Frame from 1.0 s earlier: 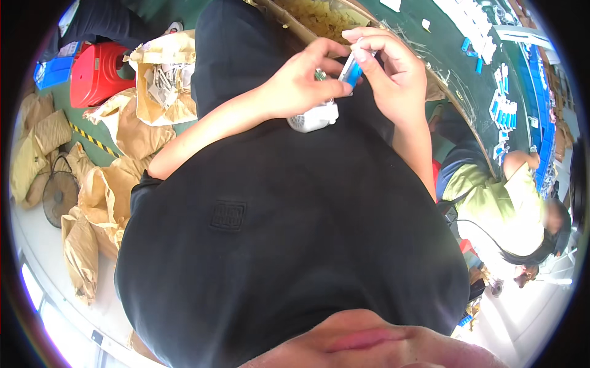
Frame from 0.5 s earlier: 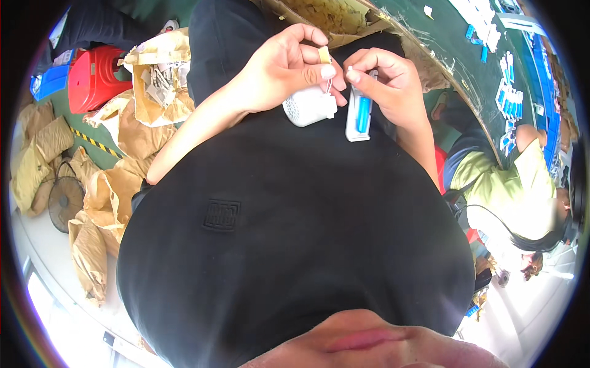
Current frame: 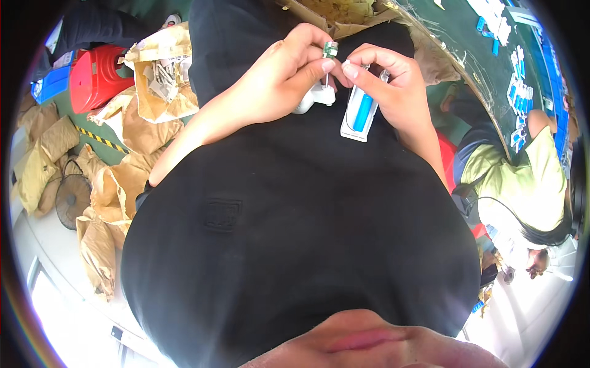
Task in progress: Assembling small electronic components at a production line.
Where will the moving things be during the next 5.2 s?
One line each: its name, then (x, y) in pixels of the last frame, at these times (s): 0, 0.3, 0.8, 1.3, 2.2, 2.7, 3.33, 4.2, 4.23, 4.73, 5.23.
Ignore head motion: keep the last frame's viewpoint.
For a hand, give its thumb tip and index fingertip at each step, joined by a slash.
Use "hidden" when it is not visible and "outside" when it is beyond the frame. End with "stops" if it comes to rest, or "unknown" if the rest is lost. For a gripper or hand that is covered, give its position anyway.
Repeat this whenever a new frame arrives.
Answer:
white plastic housing with wired green circuit board: (315, 95) (312, 94) (317, 95) hidden hidden hidden (313, 110) (304, 98) (304, 99) (297, 98) (303, 95)
white battery holder with blue battery: (361, 111) (361, 115) (361, 116) (363, 124) (359, 122) (357, 119) (355, 122) (356, 117) (356, 118) (354, 119) (360, 117)
left hand: (329, 63)/(336, 48) (331, 61)/(340, 54) (330, 62)/(347, 52) (326, 73)/(344, 59) (322, 83)/(340, 67) (326, 86)/(338, 68) (324, 84)/(344, 68) (333, 70)/(332, 65) (332, 73)/(331, 68) (328, 73)/(325, 71) (333, 74)/(330, 72)
right hand: (347, 70)/(345, 65) (345, 70)/(342, 71) (346, 69)/(345, 73) (341, 77)/(341, 84) (349, 77)/(350, 64) (346, 80)/(343, 67) (346, 86)/(346, 77) (352, 73)/(350, 66) stops

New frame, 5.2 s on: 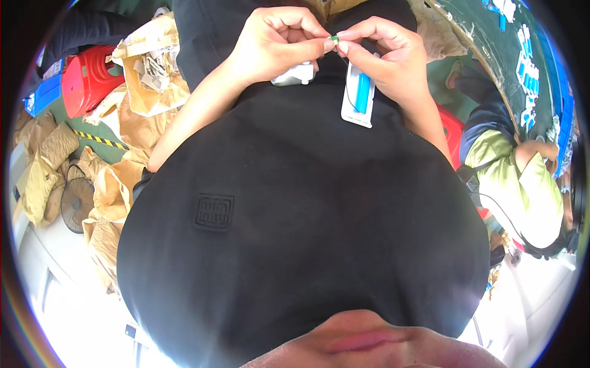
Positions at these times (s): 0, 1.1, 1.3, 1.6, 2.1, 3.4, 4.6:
white plastic housing with wired green circuit board: (295, 74) (295, 57) outside hidden hidden hidden hidden
white battery holder with blue battery: (360, 94) (351, 66) (352, 28) hidden hidden hidden hidden
left hand: (325, 48)/(323, 46) (307, 28)/(303, 14) (279, 7)/outside (280, 28)/(286, 25) (249, 30)/(255, 29) (110, 25)/(111, 26) (184, 51)/(179, 37)
right hand: (343, 46)/(340, 37) (326, 14)/(323, 10) outside unknown

